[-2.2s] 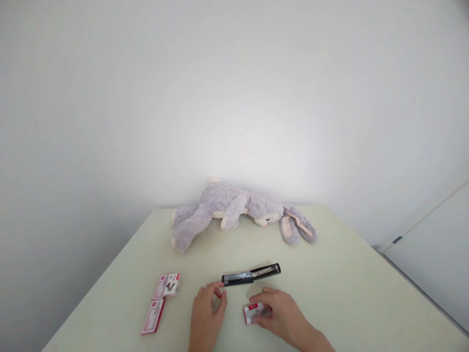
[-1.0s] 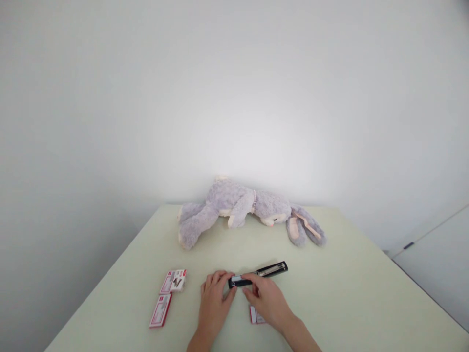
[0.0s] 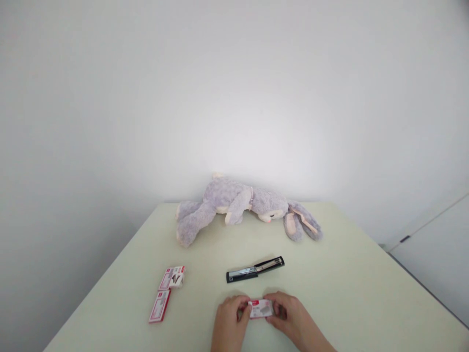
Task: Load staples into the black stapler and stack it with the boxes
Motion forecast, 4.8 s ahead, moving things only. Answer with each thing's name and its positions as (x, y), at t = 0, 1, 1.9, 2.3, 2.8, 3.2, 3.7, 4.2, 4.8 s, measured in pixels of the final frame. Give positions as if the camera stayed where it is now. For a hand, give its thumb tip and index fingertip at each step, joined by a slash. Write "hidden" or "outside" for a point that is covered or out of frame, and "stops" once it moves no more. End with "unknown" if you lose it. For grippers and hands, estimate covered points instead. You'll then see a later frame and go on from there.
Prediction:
black stapler: (255, 270) (255, 270) (255, 270) (250, 274) (237, 280) (251, 271) (258, 288) stops
red and white staple box: (260, 308) (262, 310) (259, 309) (259, 309) (259, 309) (263, 310) (244, 299) stops
red and white staple box: (159, 305) (159, 305) (159, 305) (159, 305) (159, 305) (159, 305) (159, 305) (157, 307) (241, 299)
left hand: (248, 308)/(252, 302) (249, 309)/(251, 308) (229, 286)/(226, 272) (238, 285)/(237, 275) (236, 288)/(235, 279) (258, 334)/(265, 313) (247, 315)/(246, 296) (164, 314)/(156, 301) (242, 317)/(240, 290)
right hand: (272, 320)/(263, 305) (272, 319)/(268, 312) (281, 290)/(281, 274) (263, 267)/(261, 260) (243, 286)/(238, 279) (250, 279)/(251, 272) (257, 289)/(256, 281) stops

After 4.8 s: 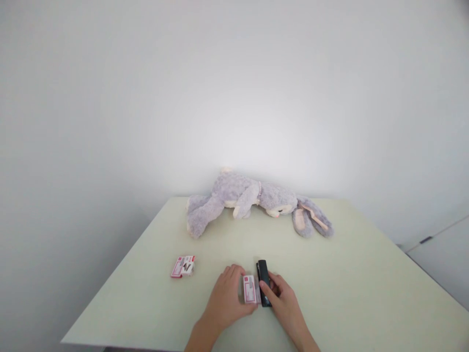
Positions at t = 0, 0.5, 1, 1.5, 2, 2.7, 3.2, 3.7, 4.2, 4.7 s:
black stapler: (264, 283) (263, 283) (263, 282) (264, 283) (264, 284) (262, 285) (263, 287) (263, 288) (263, 288) (276, 285)
red and white staple box: (178, 266) (181, 284) (185, 302) (256, 290) (253, 288) (253, 291) (254, 296) (255, 297) (255, 298) (268, 296)
small white box with a black picture: (188, 265) (188, 265) (188, 265) (188, 265) (190, 263) (250, 269) (250, 273) (251, 273) (251, 272) (262, 270)
left hand: (250, 307)/(248, 281) (203, 263)/(208, 249) (189, 306)/(183, 285) (259, 309)/(262, 275) (191, 258)/(189, 257) (246, 276)/(252, 270) (241, 289)/(248, 278) (244, 289)/(250, 279) (245, 290)/(251, 283) (265, 280)/(262, 283)
right hand: (263, 283)/(261, 275) (263, 283)/(261, 276) (263, 283)/(261, 276) (265, 283)/(261, 275) (263, 307)/(274, 277) (260, 307)/(267, 277) (255, 315)/(269, 279) (256, 316)/(265, 280) (256, 317)/(263, 281) (273, 311)/(275, 280)

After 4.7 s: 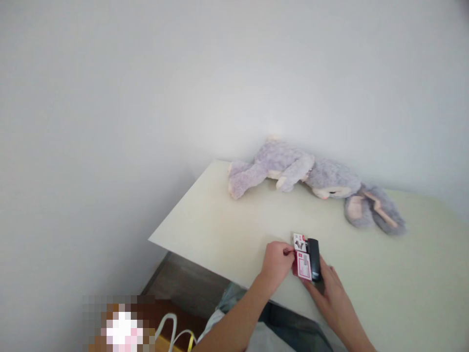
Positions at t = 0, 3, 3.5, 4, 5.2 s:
black stapler: (314, 259) (389, 270) stops
red and white staple box: (303, 265) (377, 275) stops
small white box with a black picture: (300, 242) (365, 249) stops

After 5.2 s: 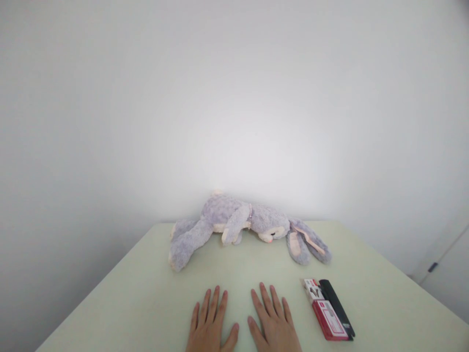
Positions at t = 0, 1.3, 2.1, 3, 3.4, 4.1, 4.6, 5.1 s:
black stapler: (337, 308) (337, 308) (337, 308) (337, 308) (337, 308) (331, 295) (310, 313) (256, 329)
red and white staple box: (331, 319) (331, 319) (331, 319) (331, 319) (331, 319) (331, 319) (302, 324) (231, 341)
small white box with a black picture: (314, 289) (314, 289) (314, 289) (314, 289) (314, 289) (314, 289) (293, 292) (228, 299)
left hand: (233, 324)/(227, 294) (233, 325)/(227, 294) (233, 325)/(227, 294) (263, 324)/outside (262, 323)/(266, 351) (268, 316)/(280, 314) (297, 316)/(299, 311) (236, 345)/(227, 316)

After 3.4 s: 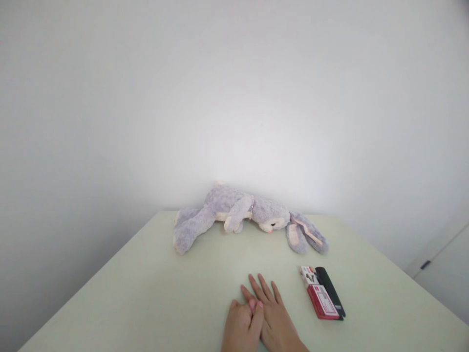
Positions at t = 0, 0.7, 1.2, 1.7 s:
black stapler: (331, 291) (325, 280) (305, 296) (254, 307)
red and white staple box: (324, 301) (324, 301) (297, 305) (231, 316)
small white box with a black picture: (309, 276) (309, 275) (290, 277) (228, 281)
left hand: (260, 301)/(263, 324) (266, 294)/(276, 294) (292, 296)/(294, 293) (235, 317)/(228, 294)
right hand: (250, 307)/(242, 286) (312, 296)/(311, 277) (307, 296)/(302, 295) (255, 308)/(253, 293)

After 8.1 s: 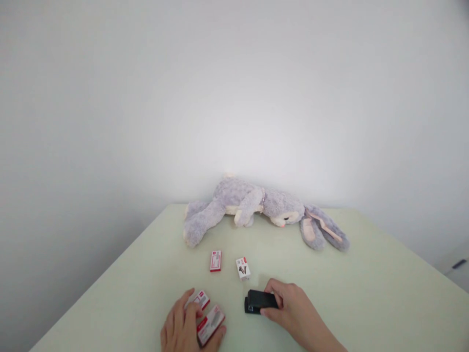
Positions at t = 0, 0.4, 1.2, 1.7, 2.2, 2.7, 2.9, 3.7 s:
black stapler: (262, 302) (262, 298) (260, 298) (229, 305) (181, 295) stops
red and white staple box: hidden (218, 291) (240, 298) (219, 311) (168, 307) stops
red and white staple box: (215, 260) (216, 259) (227, 272) (209, 282) (163, 280) stops
small white box with a black picture: (243, 268) (243, 268) (238, 271) (219, 284) (173, 279) stops
right hand: (270, 313)/(270, 305) (270, 310)/(271, 303) (262, 298)/(266, 304) (226, 312)/(230, 313) unknown

